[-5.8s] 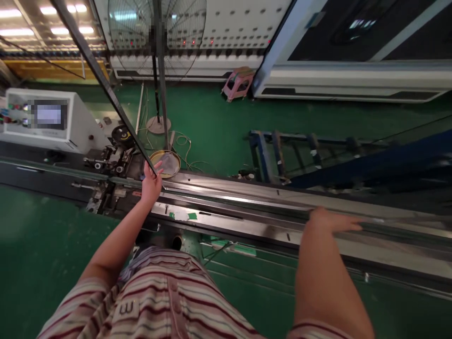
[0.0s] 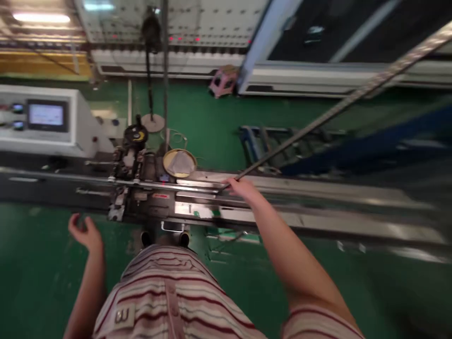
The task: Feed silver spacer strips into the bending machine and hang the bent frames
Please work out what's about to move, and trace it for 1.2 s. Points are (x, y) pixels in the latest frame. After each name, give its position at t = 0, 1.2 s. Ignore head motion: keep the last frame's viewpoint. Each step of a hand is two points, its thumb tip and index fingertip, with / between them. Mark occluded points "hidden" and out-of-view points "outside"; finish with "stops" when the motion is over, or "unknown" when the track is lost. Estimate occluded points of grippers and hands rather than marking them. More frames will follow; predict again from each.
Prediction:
large silver spacer frame: (134, 184) outside
left hand: (89, 217)/(77, 214) (45, 265)/(47, 260)
right hand: (227, 180)/(222, 183) (92, 177)/(91, 179)

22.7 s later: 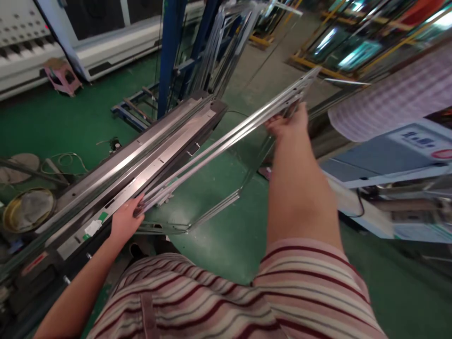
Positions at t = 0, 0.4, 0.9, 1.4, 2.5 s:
bunch of silver spacer frames: (230, 146) (198, 155) (193, 166) (193, 173) (230, 157)
smaller silver spacer frames: (212, 179) (198, 164) (200, 171) stops
left hand: (140, 212)/(143, 195) (164, 183)/(164, 170) (139, 218)/(139, 208) (125, 231)/(125, 222) (127, 221)/(126, 213)
right hand: (295, 110)/(290, 110) (193, 158)/(191, 160) (160, 204)/(160, 195) (155, 215)/(152, 212) (223, 175)/(221, 180)

